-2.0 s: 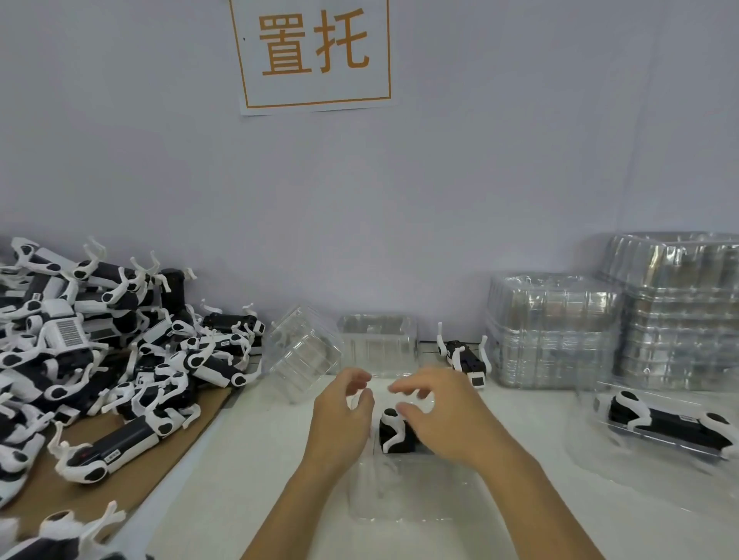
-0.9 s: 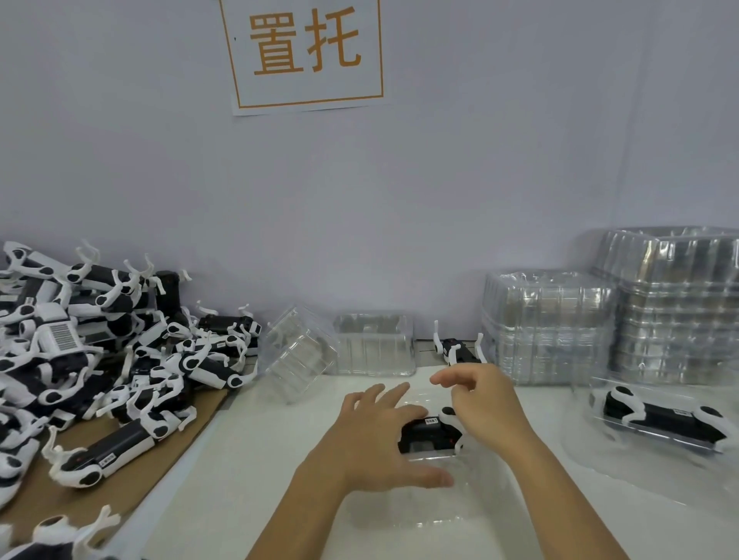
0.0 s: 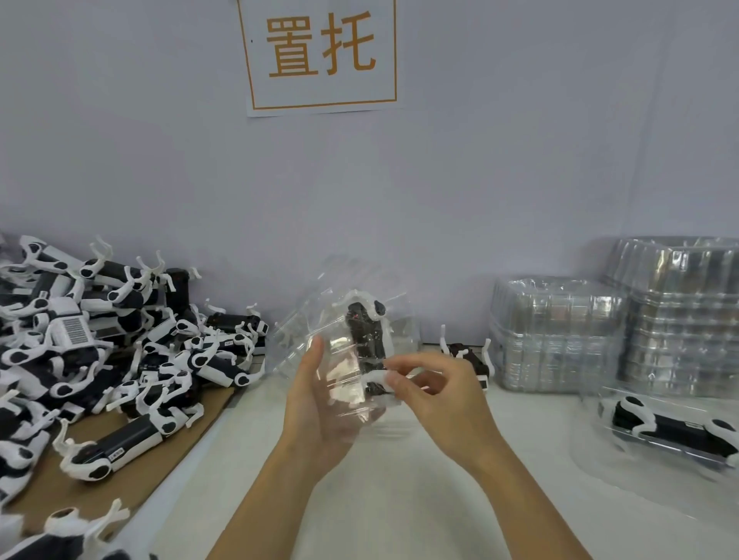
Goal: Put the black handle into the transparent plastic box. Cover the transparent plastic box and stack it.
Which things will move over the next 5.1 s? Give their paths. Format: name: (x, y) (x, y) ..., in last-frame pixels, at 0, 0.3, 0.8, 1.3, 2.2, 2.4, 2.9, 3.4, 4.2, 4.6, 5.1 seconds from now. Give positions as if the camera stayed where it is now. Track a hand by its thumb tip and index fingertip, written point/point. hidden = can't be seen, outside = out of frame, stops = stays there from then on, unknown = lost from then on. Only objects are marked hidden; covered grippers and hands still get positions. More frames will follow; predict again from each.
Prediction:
black and white toy robot dog: (368, 344) (376, 357) (415, 426) (472, 424) (626, 426) (656, 427) (650, 423) stops
clear plastic tray: (352, 346) (368, 354) (417, 444) (463, 451) (630, 451) (659, 454) (643, 448) stops
clear plastic tray: (296, 346) (296, 346) (296, 346) (296, 346) (325, 345) (327, 351) (400, 323) (398, 343) (398, 346) (387, 356) (299, 313)
left hand: (334, 335)/(373, 350) (364, 350)/(380, 348) (444, 479)/(424, 397) (316, 376)/(314, 352) (315, 366)/(312, 356) (312, 350)/(314, 351) (377, 325)/(389, 328) (376, 340)/(386, 354) (415, 361)/(370, 326) (406, 360)/(363, 336) (320, 333)/(268, 305)
right hand: (385, 375)/(381, 364) (397, 381)/(391, 375) (436, 363)/(421, 355) (436, 416)/(448, 386) (525, 410)/(490, 379) (550, 406)/(520, 380) (399, 359)/(399, 346) (410, 368)/(413, 374) (401, 374)/(398, 384) (400, 386)/(392, 391) (506, 357)/(498, 358)

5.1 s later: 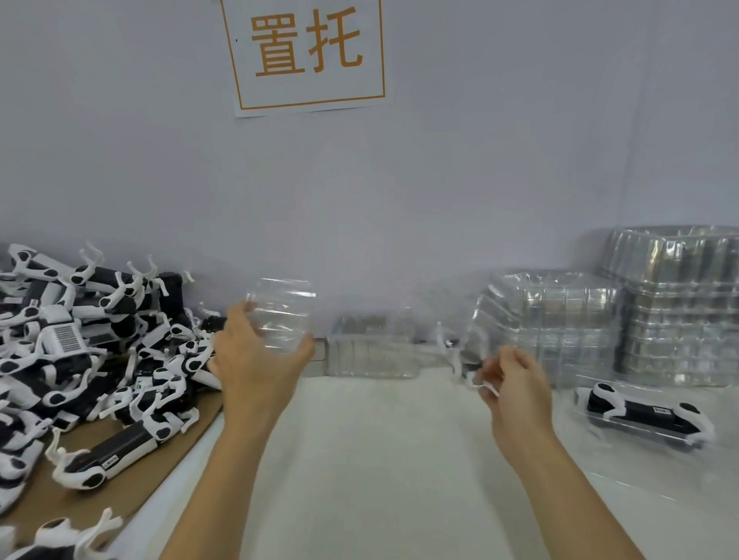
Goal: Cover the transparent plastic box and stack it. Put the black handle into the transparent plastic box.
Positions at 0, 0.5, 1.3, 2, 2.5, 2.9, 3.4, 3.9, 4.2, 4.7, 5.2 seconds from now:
black and white toy robot dog: (119, 449) (119, 449) (160, 444) (380, 320) (428, 339) (455, 329) (405, 401) (412, 417) (416, 429) (415, 428) (415, 421)
clear plastic tray: (491, 335) (422, 363) (404, 433) (401, 437) (401, 437) (408, 436) (407, 456) (408, 458) (408, 458) (415, 456) (426, 443)
clear plastic tray: (281, 314) (307, 357) (300, 353) stops
left hand: (312, 334)/(259, 307) (279, 392)/(258, 339) (176, 398)/(184, 406) (332, 320)/(343, 321) (379, 336)/(391, 334) (358, 401)/(351, 373) (365, 421)/(369, 391) (373, 391)/(368, 385) (364, 413)/(360, 383) (432, 466)/(421, 403) (428, 456)/(419, 395)
right hand: (500, 352)/(492, 354) (496, 395)/(490, 376) (489, 398)/(478, 394) (413, 357)/(421, 325) (425, 358)/(451, 315) (453, 349)/(469, 332) (422, 411)/(418, 390) (432, 429)/(424, 395) (434, 402)/(426, 380) (438, 392)/(442, 374) (458, 373)/(452, 366)

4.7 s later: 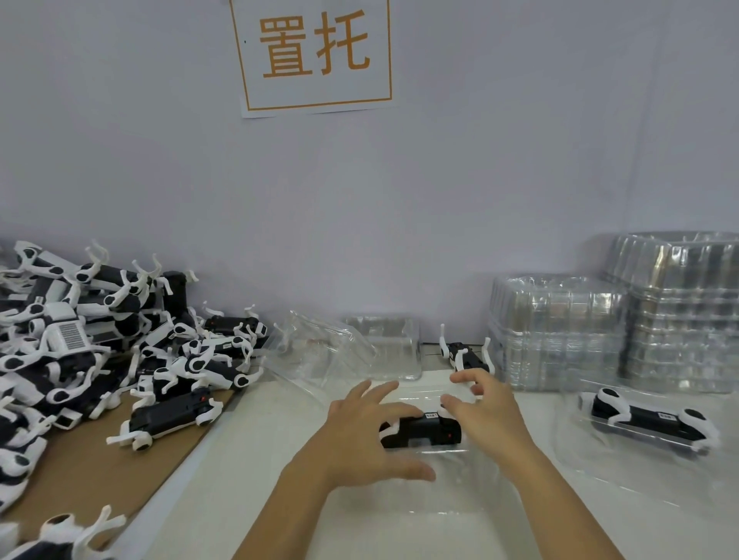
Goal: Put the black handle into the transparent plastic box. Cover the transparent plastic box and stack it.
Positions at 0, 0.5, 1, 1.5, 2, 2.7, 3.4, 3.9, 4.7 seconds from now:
black and white toy robot dog: (420, 431) (420, 423) (414, 427) (395, 389) (381, 346) (403, 404) (487, 417) (594, 403) (606, 402)
clear plastic tray: (418, 458) (429, 446) (420, 445) (394, 394) (368, 344) (409, 419) (485, 440) (595, 428) (603, 429)
clear plastic tray: (320, 356) (320, 356) (320, 356) (320, 356) (320, 356) (320, 356) (320, 356) (288, 354) (399, 341)
left hand: (436, 469)/(424, 406) (432, 459)/(423, 397) (427, 465)/(412, 396) (414, 408)/(403, 381) (344, 339)/(383, 359) (422, 439)/(397, 371) (320, 379)/(313, 363) (318, 385)/(314, 374) (395, 359)/(398, 354)
right hand: (442, 395)/(446, 377) (462, 376)/(456, 369) (458, 389)/(436, 378) (493, 361)/(477, 344) (398, 367)/(399, 348) (512, 364)/(497, 346) (406, 411)/(398, 392) (526, 411)/(505, 380) (426, 365)/(417, 367)

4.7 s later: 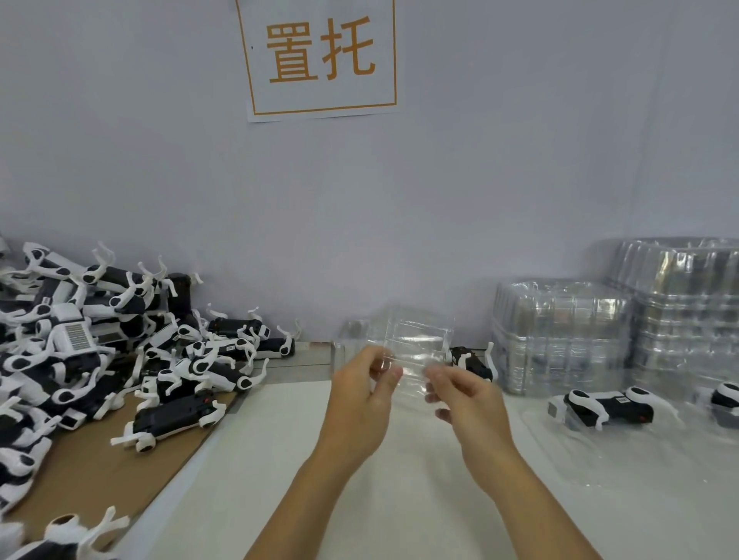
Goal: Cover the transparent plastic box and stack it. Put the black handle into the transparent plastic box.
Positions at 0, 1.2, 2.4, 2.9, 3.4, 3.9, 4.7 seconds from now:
black and white toy robot dog: (174, 418) (173, 417) (321, 329) (455, 360) (405, 364) (405, 412) (408, 429)
clear plastic tray: (406, 352) (407, 441) (398, 451) (398, 451) (398, 451) (400, 453) (402, 455)
clear plastic tray: (404, 346) (274, 321) stops
left hand: (398, 364)/(402, 358) (237, 413)/(226, 389) (314, 328)/(350, 309) (421, 385)/(448, 385) (366, 347)/(374, 333) (348, 399)/(354, 384) (353, 402)/(359, 387)
right hand: (430, 369)/(420, 372) (483, 424)/(465, 418) (414, 385)/(386, 380) (456, 348)/(437, 349) (416, 367)/(415, 344) (407, 411)/(394, 381) (411, 401)/(394, 387)

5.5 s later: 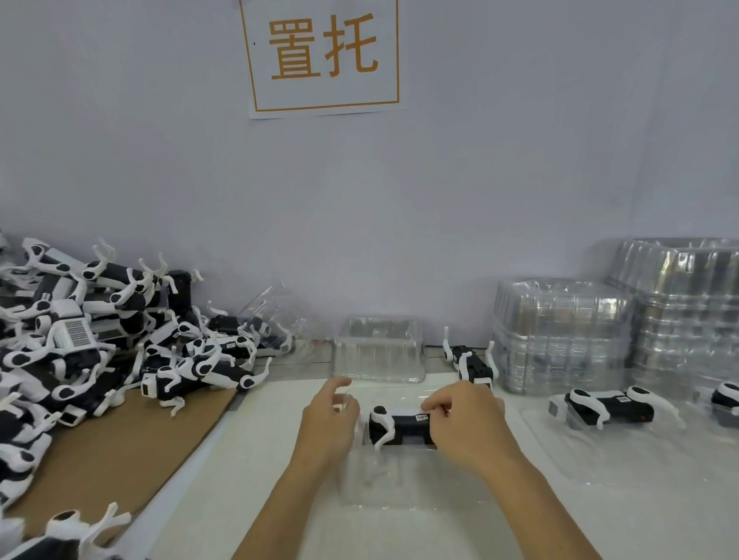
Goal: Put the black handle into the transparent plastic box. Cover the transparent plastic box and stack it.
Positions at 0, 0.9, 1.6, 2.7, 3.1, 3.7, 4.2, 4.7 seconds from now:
black and white toy robot dog: (412, 427) (383, 387) (369, 361) (458, 411) (554, 400) stops
clear plastic tray: (406, 455) (389, 404) (363, 361) (448, 435) (554, 427) stops
clear plastic tray: (277, 318) (277, 318) (277, 318) (277, 318) (277, 318) (290, 314) (310, 297) (424, 273)
left hand: (350, 395)/(355, 376) (402, 398)/(391, 380) (325, 344)/(361, 356) (352, 393)/(355, 402) (319, 385)/(328, 387) (303, 347)/(301, 329) (311, 302)/(320, 296) (367, 273)/(371, 257)
right hand: (441, 408)/(416, 408) (475, 382)/(460, 363) (385, 383)/(385, 326) (481, 398)/(464, 390) (371, 433)/(352, 422) (473, 402)/(452, 399) (469, 383)/(453, 389) (438, 356)/(443, 335)

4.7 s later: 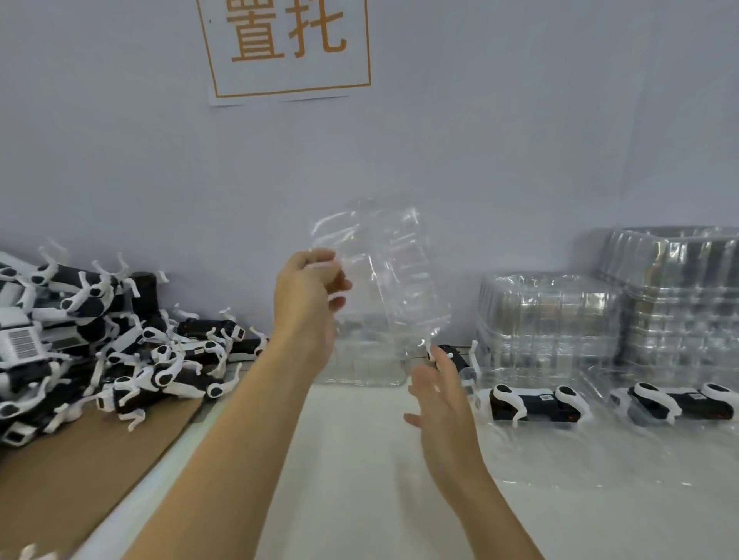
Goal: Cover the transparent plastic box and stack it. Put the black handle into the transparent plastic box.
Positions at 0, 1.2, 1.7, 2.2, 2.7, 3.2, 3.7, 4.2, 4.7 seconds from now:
clear plastic tray: (381, 275) (359, 448) (344, 453) (340, 456) (352, 457) (352, 457) (369, 449) (359, 471) (353, 476)
black and white toy robot dog: hidden outside (97, 492) (191, 384) (374, 371) (339, 333) (371, 363) (353, 418) (355, 438)
black and white toy robot dog: hidden outside outside (98, 479) (181, 462) stops
left hand: (331, 274)/(333, 256) (294, 407)/(295, 388) (290, 405)/(289, 389) (288, 401)/(294, 390) (309, 346)/(317, 336) (333, 339)/(319, 337) (315, 416)/(319, 394) (307, 444)/(321, 406) (307, 429)/(308, 408)
right hand: (409, 363)/(417, 339) (176, 470)/(179, 415) unknown

